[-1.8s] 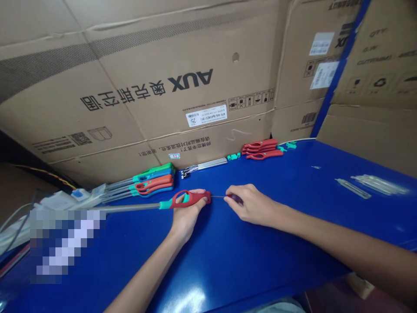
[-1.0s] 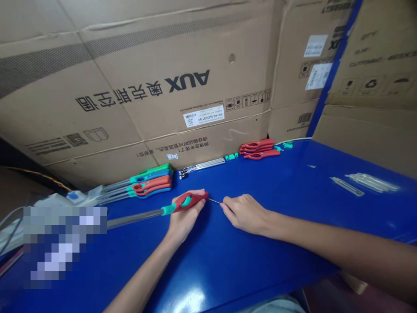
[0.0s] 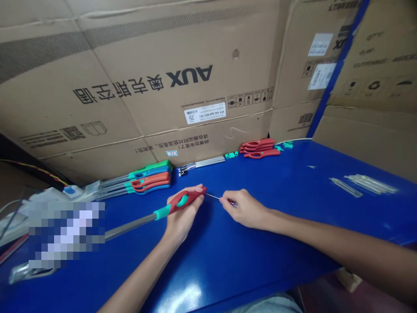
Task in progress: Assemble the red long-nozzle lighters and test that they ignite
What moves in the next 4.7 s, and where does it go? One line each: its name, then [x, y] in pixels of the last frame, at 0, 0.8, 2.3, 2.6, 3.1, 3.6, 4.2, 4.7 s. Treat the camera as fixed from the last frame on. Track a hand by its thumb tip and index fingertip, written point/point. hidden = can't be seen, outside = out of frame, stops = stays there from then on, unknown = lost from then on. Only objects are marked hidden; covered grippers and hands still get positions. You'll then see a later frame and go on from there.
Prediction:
right hand: [222, 199]/[228, 210] [219, 196]/[227, 206] [222, 202]/[221, 205] [221, 202]/[222, 204] [219, 201]/[225, 206] [217, 198]/[226, 202] stops

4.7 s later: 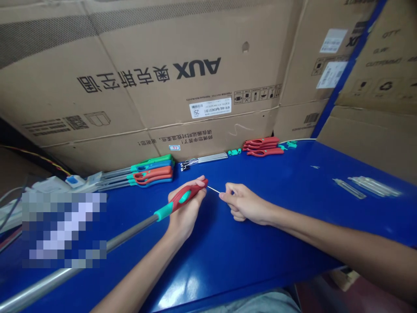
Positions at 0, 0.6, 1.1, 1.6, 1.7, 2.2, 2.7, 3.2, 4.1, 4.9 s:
red long-nozzle lighter: [170, 209] [170, 205] [165, 191] [148, 187] [146, 186] [157, 184] [151, 205] [151, 198] [141, 193] [139, 191]
small screwdriver: [222, 195] [223, 193] [223, 191] [233, 179] [234, 180] [229, 181] [223, 181] [223, 181] [226, 182] [234, 183]
left hand: [207, 188]/[204, 185] [208, 189]/[204, 186] [208, 187]/[201, 180] [192, 174]/[181, 174] [190, 172]/[181, 176] [200, 179]/[199, 186] [151, 213]/[155, 212] [155, 201]/[156, 202] [144, 197]/[142, 199] [151, 196]/[147, 198]
right hand: [219, 193]/[229, 198] [219, 193]/[233, 196] [221, 190]/[231, 193] [230, 181]/[235, 185] [234, 181]/[236, 184] [208, 193]/[202, 190] [172, 203]/[174, 199] [175, 192]/[176, 185] [226, 190]/[225, 189] [236, 185]/[232, 181]

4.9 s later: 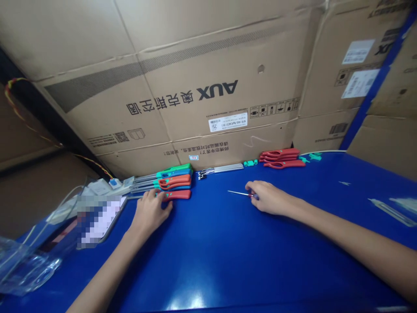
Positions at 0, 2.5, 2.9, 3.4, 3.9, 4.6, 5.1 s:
small screwdriver: [250, 195] hidden [253, 183] hidden hidden hidden hidden
red handle shell half: [285, 163] hidden [233, 210] [233, 204] [234, 200] [235, 203] [234, 204]
left hand: [173, 201]/[169, 202] [220, 224]/[220, 217] [224, 228]/[224, 214] [225, 230]/[224, 215] [222, 220]/[219, 211] [221, 210]/[222, 211] [217, 210]/[221, 212]
right hand: [251, 196]/[248, 192] [210, 214]/[207, 215] [253, 166]/[249, 169] [246, 196]/[241, 198] [244, 200]/[242, 200] [247, 208]/[243, 211] [248, 207]/[248, 212]

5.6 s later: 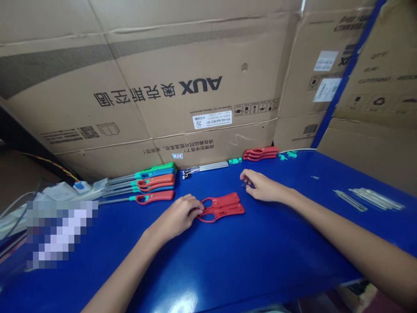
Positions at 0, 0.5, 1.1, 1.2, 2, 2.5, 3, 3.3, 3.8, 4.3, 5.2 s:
red handle shell half: [222, 201] [224, 206] [225, 208] [224, 208] [221, 209] [220, 206] [226, 208] [225, 209] [220, 206] stops
red handle shell half: [223, 211] [226, 217] [226, 220] [226, 220] [226, 222] [226, 219] [226, 218] [222, 222] stops
green plastic trigger: hidden [282, 156] [284, 158] [285, 159] [204, 204] [214, 213] [210, 208] [205, 211] [212, 211] [214, 211] [214, 217]
left hand: [198, 209]/[203, 214] [198, 213]/[203, 220] [197, 216]/[204, 221] [197, 215]/[204, 221] [200, 218]/[205, 223] [208, 218]/[213, 218] [213, 212]/[215, 213] [215, 216]/[214, 215] [208, 209]/[212, 212] [206, 216]/[210, 215] [209, 218]/[211, 221]

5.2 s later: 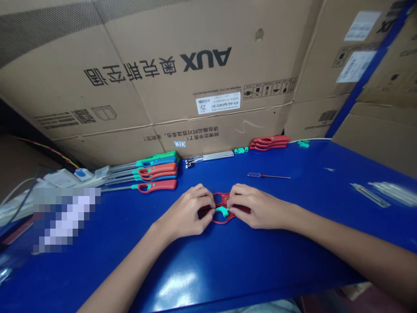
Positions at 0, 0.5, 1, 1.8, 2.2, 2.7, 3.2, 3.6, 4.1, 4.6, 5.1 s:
left hand: [213, 210]/[216, 213] [213, 210]/[216, 214] [214, 210]/[216, 215] [214, 211]/[216, 216] [213, 210]/[215, 215] [217, 211]/[218, 216] [215, 211]/[217, 216] [212, 212]/[215, 216] [222, 228]/[216, 215] stops
right hand: [231, 209]/[228, 212] [234, 210]/[230, 214] [237, 210]/[232, 215] [239, 215]/[234, 217] [237, 213]/[232, 216] [237, 211]/[232, 215] [238, 211]/[231, 215] [238, 211]/[232, 216] [238, 216]/[227, 220] [233, 226]/[228, 224] [229, 227]/[231, 224]

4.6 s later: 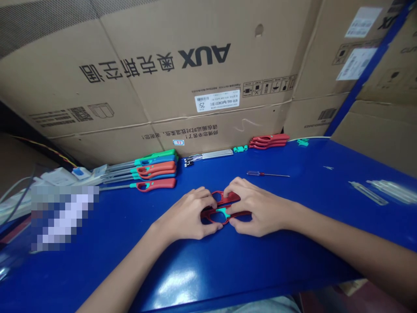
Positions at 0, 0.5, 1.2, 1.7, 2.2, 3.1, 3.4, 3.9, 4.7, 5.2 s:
red handle shell half: [232, 215] [232, 216] [226, 219] [225, 219] [223, 219] [221, 220] [224, 220] [232, 217] [229, 215] [227, 218]
green plastic trigger: [223, 211] [224, 211] [218, 212] [217, 212] [215, 211] [213, 212] [217, 213] [223, 213] [219, 215] [219, 215]
right hand: [232, 224]/[227, 222] [228, 225]/[230, 223] [226, 228]/[224, 221] [225, 231]/[223, 220] [226, 242]/[222, 222] [227, 243]/[220, 222] [228, 243]/[215, 217] [230, 229]/[225, 221] [215, 159]/[214, 154] [214, 163]/[212, 156]

